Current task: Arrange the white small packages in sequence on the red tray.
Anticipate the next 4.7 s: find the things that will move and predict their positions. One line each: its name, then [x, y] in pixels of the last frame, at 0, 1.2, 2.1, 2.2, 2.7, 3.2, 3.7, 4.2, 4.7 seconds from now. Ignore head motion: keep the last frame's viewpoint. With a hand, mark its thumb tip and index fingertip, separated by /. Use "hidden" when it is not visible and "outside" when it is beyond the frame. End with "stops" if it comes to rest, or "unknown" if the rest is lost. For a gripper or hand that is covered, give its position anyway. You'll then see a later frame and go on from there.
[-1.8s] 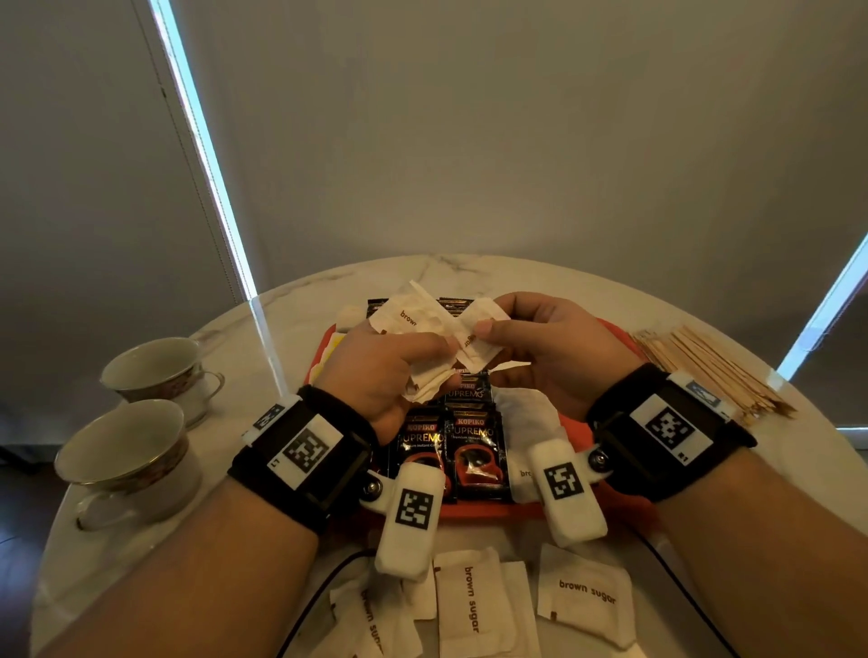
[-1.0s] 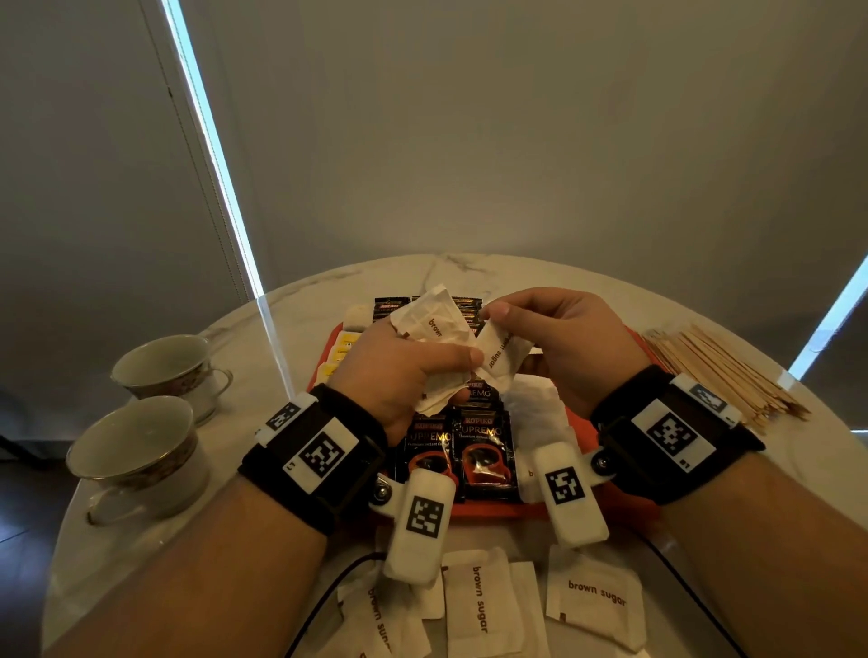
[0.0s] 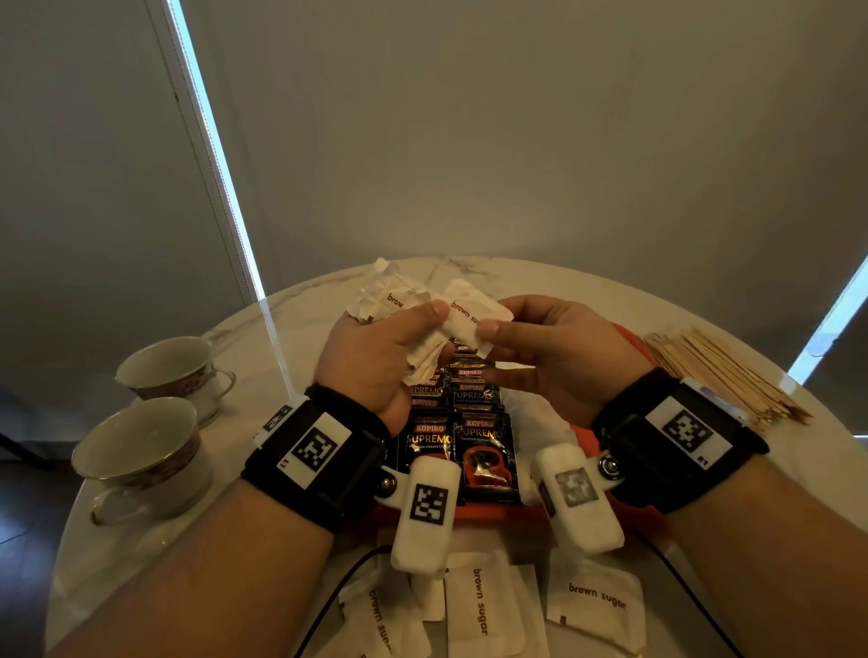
bunch of white sugar packets: [396, 309] [399, 315] [390, 306] [404, 311] [439, 331] [435, 324] [401, 311] stops
white brown sugar packet: [473, 316] [565, 360] hidden hidden hidden hidden hidden hidden hidden
white brown sugar packet: hidden hidden [478, 324] [479, 334] [482, 344] [495, 359] [471, 326] [557, 329] [573, 361]
left hand: [445, 309]/[443, 306] [437, 306]/[434, 310] [420, 301]/[427, 298] [438, 298]/[440, 303] [480, 362]/[481, 324] [484, 346]/[471, 324] [455, 321]/[448, 320] [441, 309]/[437, 309] [443, 312]/[437, 310]
right hand: [482, 328]/[480, 318] [578, 346]/[579, 354] [495, 338]/[503, 332] [496, 345]/[495, 332] [491, 325]/[485, 325] [483, 326]/[481, 329] [476, 340]/[484, 312] [579, 341]/[572, 329] [593, 369]/[594, 374]

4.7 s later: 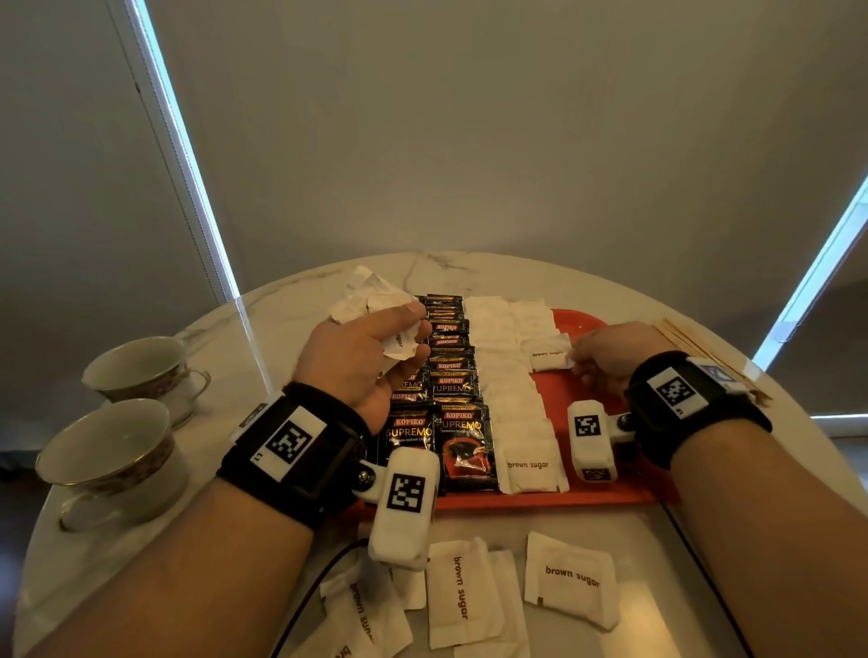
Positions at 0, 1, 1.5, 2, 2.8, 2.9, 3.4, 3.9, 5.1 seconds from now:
bunch of white sugar packets: [377, 307] [451, 369] [417, 340] [418, 322] [394, 315] [389, 314] [387, 312] [407, 330] [404, 329]
white brown sugar packet: hidden hidden [472, 312] [478, 342] [530, 316] [552, 332] [552, 364] [545, 365] hidden
left hand: [421, 306]/[414, 305] [470, 375]/[479, 345] [435, 333]/[436, 325] [462, 331]/[446, 311] [447, 329]/[426, 309] [442, 329]/[426, 311] [434, 327]/[419, 312] [434, 326]/[437, 323] [427, 319]/[427, 307]
right hand: [569, 360]/[570, 365] [461, 328]/[465, 332] [499, 288]/[489, 296] [464, 311]/[466, 310] [548, 324]/[545, 315] [569, 340]/[564, 335] [576, 366]/[578, 366] [559, 341]/[556, 347] [507, 300]/[516, 300]

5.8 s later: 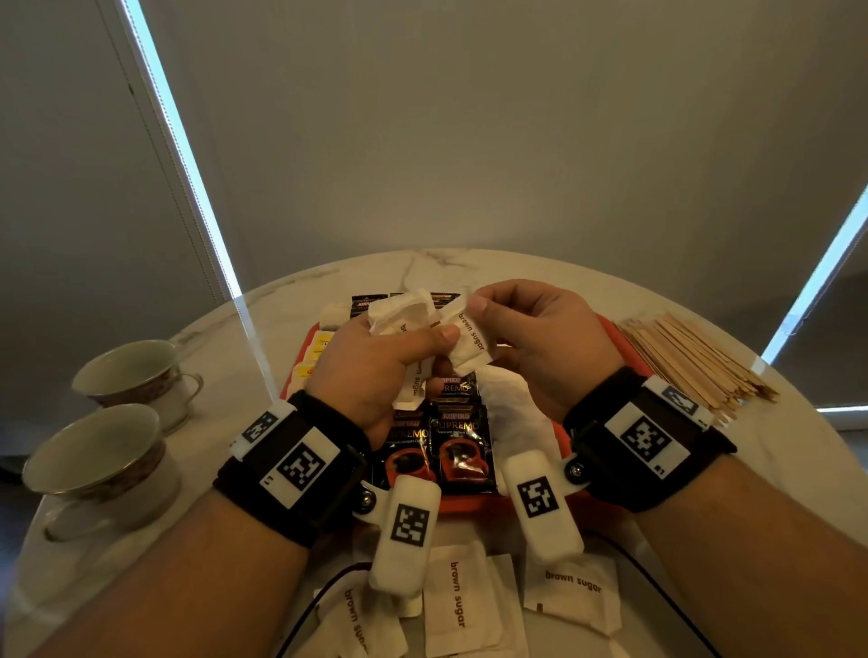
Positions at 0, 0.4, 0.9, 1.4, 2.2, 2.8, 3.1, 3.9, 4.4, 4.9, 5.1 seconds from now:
bunch of white sugar packets: [406, 332] [396, 331] [405, 329] [395, 323] [406, 341] [431, 362] [423, 363] [401, 320] [390, 323] [409, 328] [411, 328]
white brown sugar packet: [465, 336] [453, 317] [470, 290] [561, 371] [544, 371] hidden hidden hidden hidden hidden hidden
white brown sugar packet: hidden hidden hidden hidden hidden [449, 329] [451, 320] [472, 335] [459, 318] [558, 362] [566, 378]
left hand: [454, 332]/[446, 320] [437, 318]/[437, 319] [444, 310]/[446, 311] [431, 305]/[434, 309] [428, 300]/[439, 312] [437, 294]/[470, 327] [436, 310]/[448, 326] [427, 298]/[429, 316] [437, 315]/[439, 323] [422, 299]/[425, 317] [425, 300]/[425, 317]
right hand: [475, 303]/[469, 305] [456, 313]/[467, 322] [485, 308]/[491, 304] [586, 388]/[588, 383] [558, 367]/[551, 384] [454, 311]/[454, 321] [471, 297]/[482, 318] [473, 298]/[483, 314] [467, 331]/[472, 322] [575, 362]/[575, 354] [595, 387]/[590, 382]

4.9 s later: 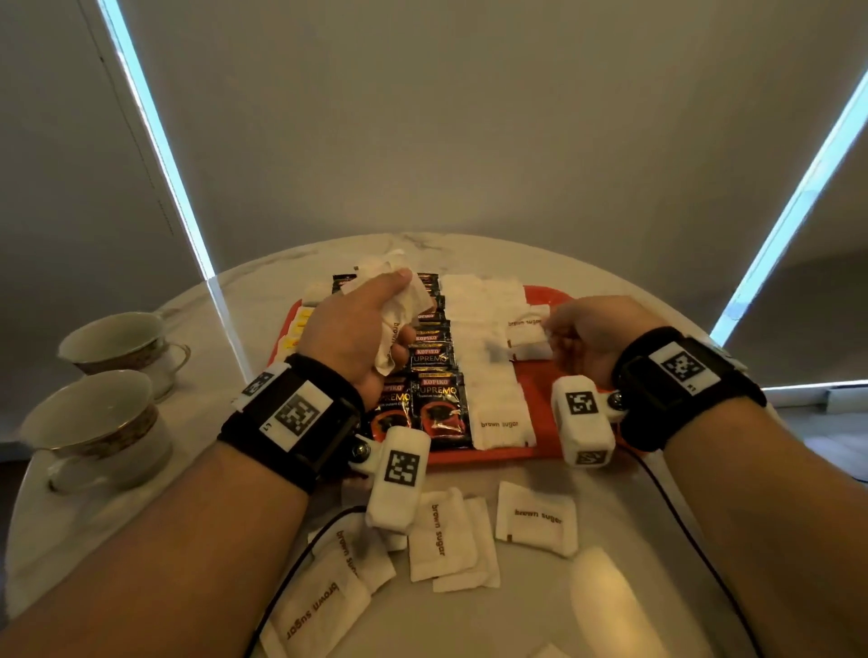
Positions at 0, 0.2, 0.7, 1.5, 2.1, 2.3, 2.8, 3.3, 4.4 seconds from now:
bunch of white sugar packets: [393, 301] [395, 301] [392, 302] [389, 303] [408, 315] [405, 339] [399, 315] [396, 305] [390, 299]
white brown sugar packet: [530, 334] [537, 350] [533, 350] [533, 350] hidden hidden hidden hidden hidden
white brown sugar packet: hidden hidden hidden hidden [414, 288] [425, 287] [436, 299] [449, 300] [526, 346]
left hand: [406, 273]/[409, 292] [409, 274]/[408, 291] [402, 274]/[405, 292] [399, 280]/[405, 292] [405, 305]/[431, 301] [407, 318]/[427, 309] [417, 278]/[429, 291] [423, 272]/[429, 280] [410, 286]/[406, 288]
right hand: [545, 334]/[545, 326] [563, 358]/[558, 353] [554, 341]/[558, 342] [540, 276]/[540, 293] [450, 270]/[449, 279] [432, 287]/[442, 293] [446, 300]/[470, 298] [451, 299]/[487, 297] [547, 341]/[539, 334]

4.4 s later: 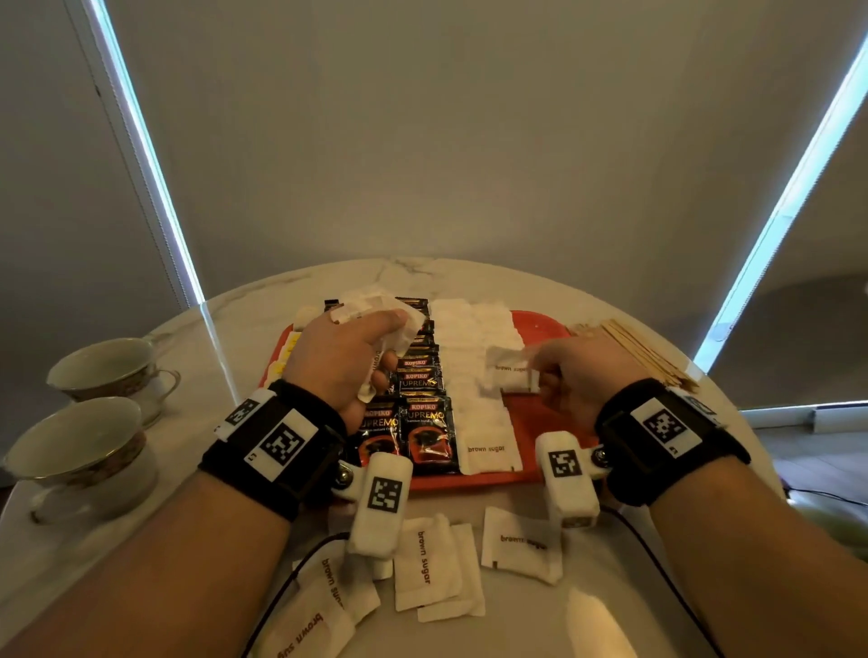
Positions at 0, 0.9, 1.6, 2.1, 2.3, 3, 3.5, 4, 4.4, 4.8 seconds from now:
bunch of white sugar packets: [378, 326] [382, 332] [369, 326] [389, 324] [378, 319] [371, 329] [373, 330] [409, 349] [404, 344] [397, 326]
white brown sugar packet: [511, 370] [519, 386] hidden hidden hidden hidden hidden hidden hidden hidden
white brown sugar packet: hidden hidden [433, 322] [450, 350] [440, 329] [532, 395] [524, 403] stops
white brown sugar packet: hidden hidden hidden hidden hidden hidden hidden [439, 336] [461, 326] [456, 348]
left hand: [398, 313]/[394, 315] [393, 320]/[386, 317] [380, 317]/[395, 308] [428, 339]/[415, 341] [417, 326]/[409, 327] [402, 315]/[402, 322] [398, 320]/[400, 322] [436, 335]/[440, 334] [412, 327]/[422, 336] [436, 336]/[432, 347]
right hand: [532, 366]/[524, 359] [525, 368]/[526, 371] [446, 320]/[454, 321] [440, 323]/[442, 323] [449, 335]/[451, 319] [543, 394]/[544, 387] [532, 371]/[532, 374] [443, 331]/[449, 342] [473, 301]/[469, 312] [445, 322]/[451, 325]

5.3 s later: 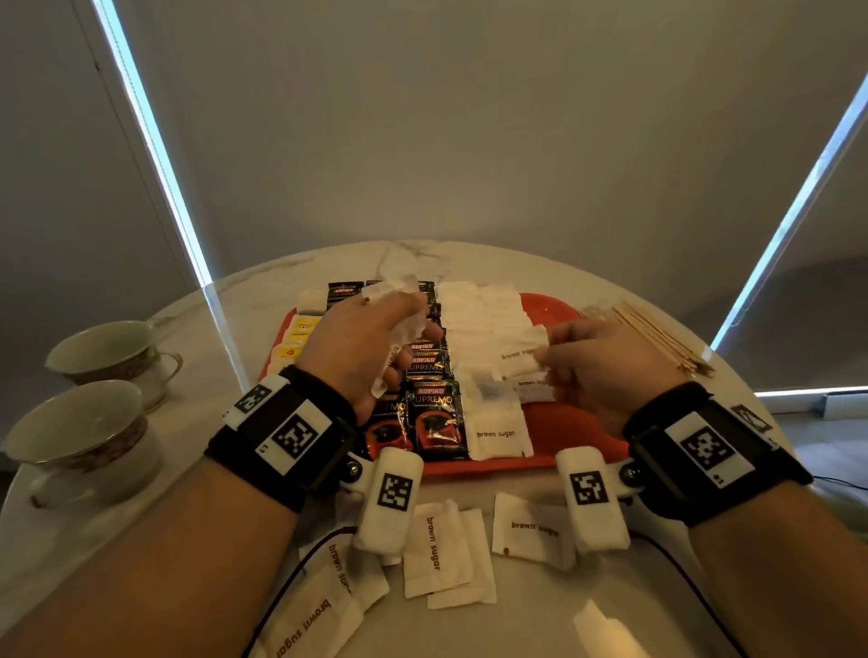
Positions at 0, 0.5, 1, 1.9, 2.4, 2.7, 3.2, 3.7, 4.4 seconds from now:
bunch of white sugar packets: [397, 315] [389, 315] [425, 322] [447, 382] [397, 373] [393, 374] [411, 374] hidden hidden
white brown sugar packet: [519, 353] [544, 390] [545, 395] hidden hidden hidden hidden hidden hidden
white brown sugar packet: hidden hidden hidden [484, 355] [551, 395] [549, 401] [546, 406] hidden hidden
white brown sugar packet: hidden hidden hidden hidden hidden hidden hidden [438, 350] [456, 357]
left hand: [417, 296]/[425, 311] [401, 302]/[411, 312] [437, 306]/[445, 313] [464, 317]/[472, 341] [416, 326]/[429, 324] [404, 364]/[403, 330] [409, 399]/[413, 334] [425, 353]/[420, 322] [456, 374]/[451, 351]
right hand: [536, 360]/[533, 354] [567, 404]/[566, 392] [527, 335]/[537, 344] [507, 357]/[503, 355] [577, 396]/[572, 396] [570, 400]/[570, 400] [560, 378]/[563, 382] [433, 356]/[445, 322] [465, 319]/[465, 335]

